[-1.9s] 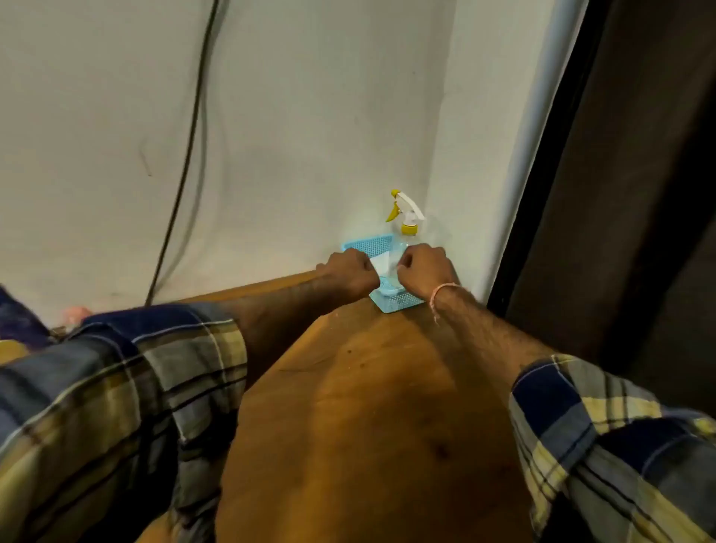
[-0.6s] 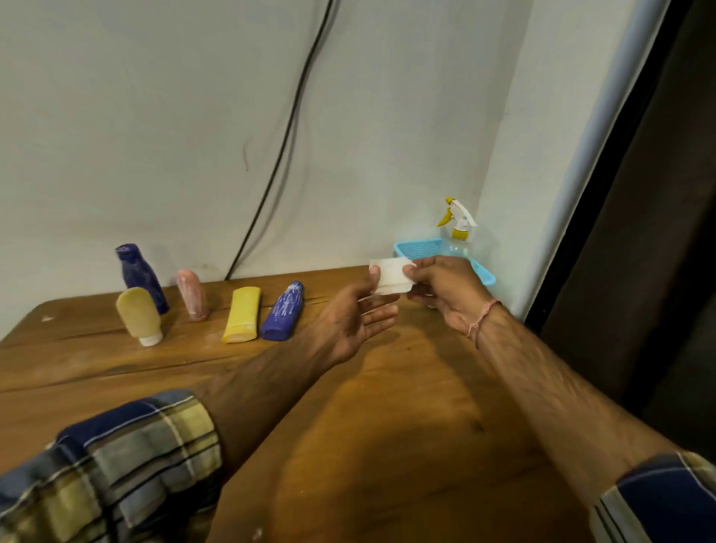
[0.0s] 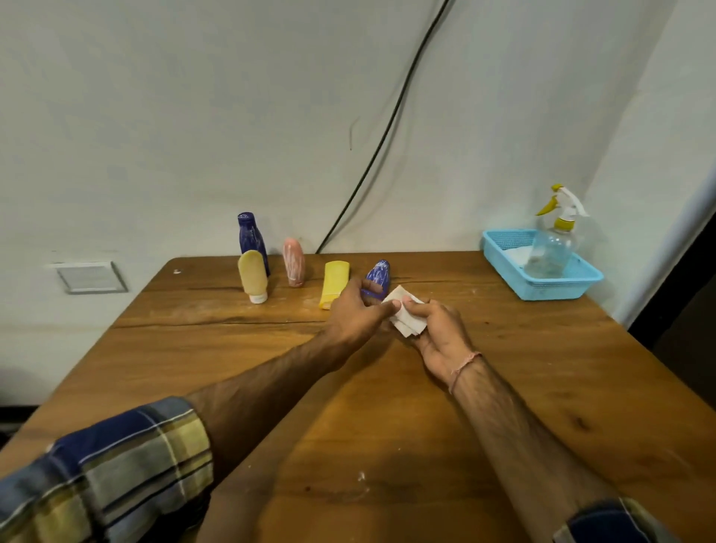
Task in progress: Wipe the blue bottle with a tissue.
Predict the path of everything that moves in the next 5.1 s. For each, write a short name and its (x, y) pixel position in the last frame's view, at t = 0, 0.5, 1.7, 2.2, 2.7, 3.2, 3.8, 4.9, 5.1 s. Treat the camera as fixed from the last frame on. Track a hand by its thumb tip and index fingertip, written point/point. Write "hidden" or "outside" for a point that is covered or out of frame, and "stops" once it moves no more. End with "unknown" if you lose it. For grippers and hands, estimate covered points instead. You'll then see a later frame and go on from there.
white tissue: (405, 311) (420, 308) (341, 339) (339, 343) (347, 339) (354, 326) (346, 340) (350, 333) (327, 350)
blue plastic bottle: (377, 280) (383, 277) (316, 301) (317, 301) (322, 304) (326, 306) (322, 301) stops
left hand: (393, 299)/(376, 289) (389, 296)/(367, 280) (300, 292)/(334, 296) (298, 293)/(329, 295) (303, 294)/(330, 298) stops
right hand: (402, 302)/(404, 302) (422, 299)/(428, 298) (332, 332)/(334, 325) (332, 332)/(332, 326) (334, 330)/(336, 327) (336, 326)/(339, 320) (326, 338)/(329, 330) (336, 329)/(336, 318) (333, 340)/(317, 327)

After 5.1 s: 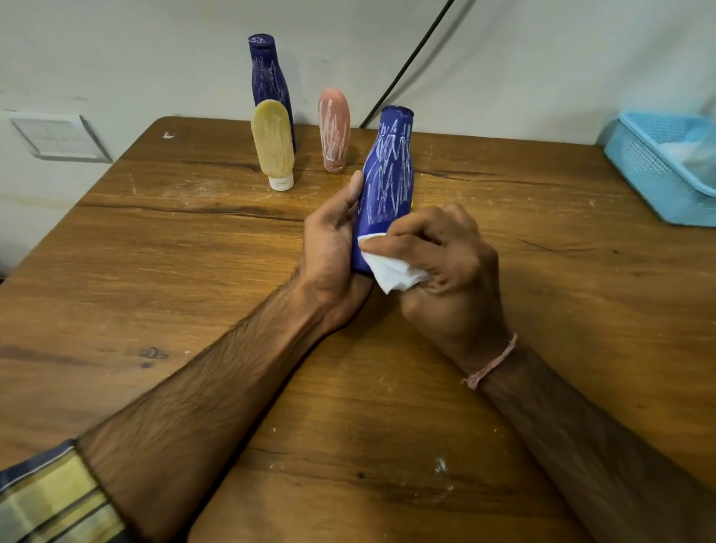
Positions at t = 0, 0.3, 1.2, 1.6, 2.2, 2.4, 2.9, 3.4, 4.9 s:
white tissue: (390, 270) (392, 265) (393, 257) (402, 248) (402, 248) (402, 249) (425, 235) (433, 235) (431, 245)
blue plastic bottle: (385, 190) (384, 190) (385, 189) (387, 190) (391, 189) (389, 188) (390, 190) (388, 200) (406, 201)
left hand: (363, 177)/(400, 187) (359, 178)/(399, 185) (360, 179)/(402, 187) (362, 180)/(402, 189) (370, 183)/(404, 191) (373, 184)/(404, 191) (372, 184)/(406, 191) (364, 186)/(402, 195) (388, 192)/(419, 200)
right hand: (399, 256)/(379, 234) (398, 248)/(383, 229) (395, 242)/(388, 220) (408, 234)/(393, 214) (406, 235)/(394, 211) (406, 234)/(396, 212) (414, 227)/(406, 201) (418, 234)/(418, 209) (408, 233)/(418, 209)

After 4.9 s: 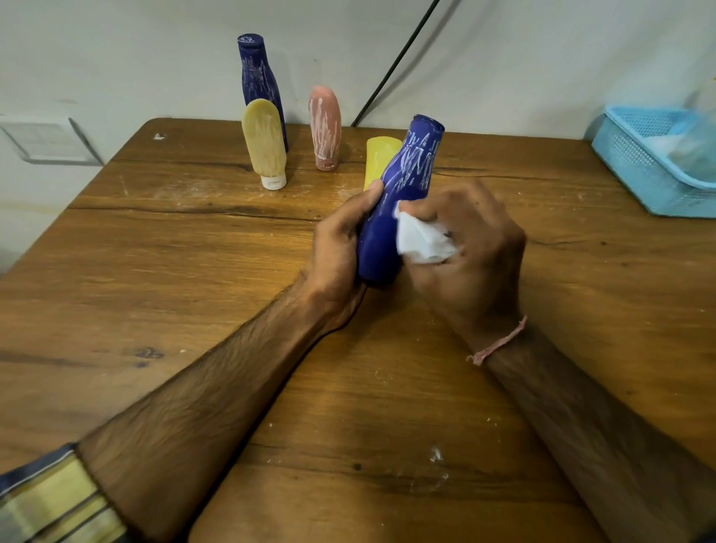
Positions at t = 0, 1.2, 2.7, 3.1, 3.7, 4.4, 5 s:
white tissue: (422, 240) (422, 234) hidden hidden (432, 191) (458, 166) (463, 170)
blue plastic bottle: (397, 197) (408, 191) (403, 197) (396, 206) (397, 205) (402, 208) (406, 210)
left hand: (378, 189)/(410, 196) (390, 194)/(402, 207) (334, 171)/(398, 227) (328, 172)/(395, 218) (345, 172)/(400, 222) (364, 173)/(405, 217) (386, 179)/(408, 216)
right hand: (399, 229)/(408, 204) (406, 219)/(424, 193) unknown

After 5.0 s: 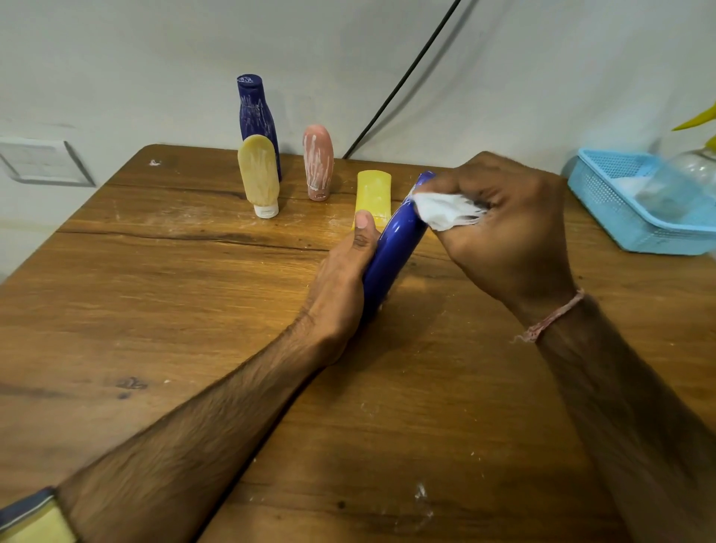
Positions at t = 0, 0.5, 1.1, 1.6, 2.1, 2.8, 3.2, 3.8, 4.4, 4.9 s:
white tissue: (447, 209) (462, 195) (456, 208) (456, 209) (446, 209) (426, 251) (399, 262) (412, 230) (403, 254) (361, 289)
blue plastic bottle: (394, 245) (395, 253) (390, 254) (384, 250) (384, 249) (386, 250) (372, 237) (354, 221) (352, 217) (347, 215)
left hand: (375, 217)/(396, 249) (384, 225)/(405, 250) (378, 220)/(415, 261) (373, 216)/(424, 260) (373, 217)/(420, 260) (372, 217)/(415, 249) (355, 207)/(400, 226) (351, 215)/(377, 223) (339, 213)/(366, 219) unknown
right hand: (425, 204)/(422, 183) (438, 197)/(438, 168) (427, 206)/(430, 183) (424, 219)/(426, 203) (417, 211)/(423, 204) (404, 238)/(410, 228) (382, 278)/(379, 264) (378, 240)/(382, 227) (378, 258)/(372, 241) (357, 288)/(342, 272)

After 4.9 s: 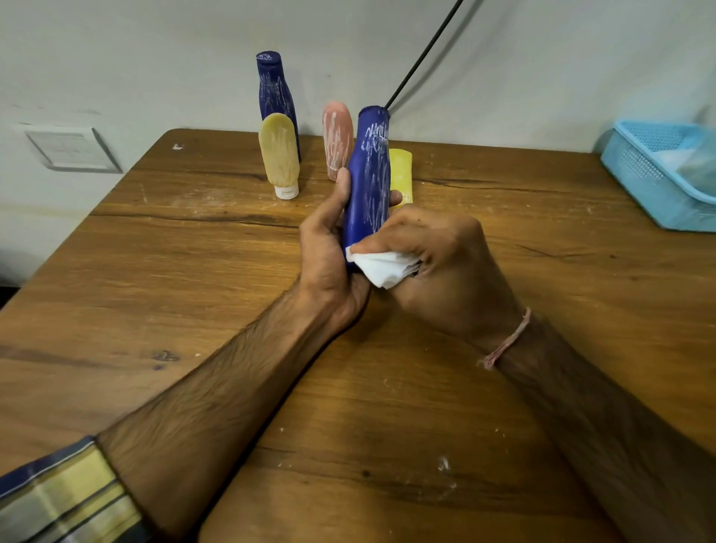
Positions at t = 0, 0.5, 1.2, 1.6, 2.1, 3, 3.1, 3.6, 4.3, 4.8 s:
white tissue: (384, 268) (406, 256) (426, 250) (400, 276) (425, 253) (405, 257) (413, 239) (423, 224) (458, 189) (470, 175)
blue plastic bottle: (369, 193) (364, 192) (375, 195) (378, 194) (385, 198) (393, 197) (396, 200) (401, 199) (413, 211) (414, 216)
right hand: (379, 267)/(365, 250) (394, 254)/(392, 239) (396, 246)/(404, 236) (381, 269)/(387, 249) (395, 251)/(406, 239) (389, 240)/(397, 226) (396, 229)/(407, 215) (402, 216)/(412, 198) (429, 182)/(438, 164) (440, 175)/(453, 150)

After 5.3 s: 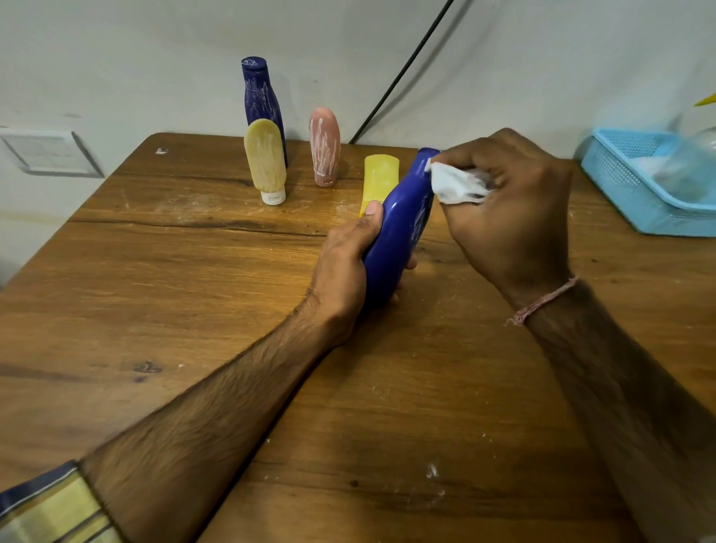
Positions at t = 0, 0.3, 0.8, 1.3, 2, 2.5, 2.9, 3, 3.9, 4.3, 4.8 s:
white tissue: (458, 184) (460, 187) (467, 184) (466, 187) (443, 212) (426, 232) (418, 254) (420, 259) (434, 215) (429, 227) (444, 201)
blue plastic bottle: (399, 226) (399, 230) (397, 228) (398, 230) (383, 221) (379, 220) (376, 220) (379, 221) (382, 219) stops
left hand: (370, 200)/(399, 219) (370, 202)/(405, 222) (369, 201)/(413, 238) (379, 205)/(432, 250) (368, 206)/(423, 235) (362, 206)/(405, 222) (362, 196)/(403, 218) (364, 194)/(403, 214) (368, 193)/(403, 220) (369, 191)/(403, 217) (372, 194)/(401, 214)
right hand: (431, 187)/(436, 161) (440, 183)/(442, 157) (440, 182)/(446, 160) (436, 187)/(441, 172) (415, 213)/(420, 204) (399, 249)/(401, 236) (399, 263)/(393, 250) (397, 262)/(392, 248) (408, 218)/(416, 212) (402, 227)/(413, 226) (411, 202)/(421, 200)

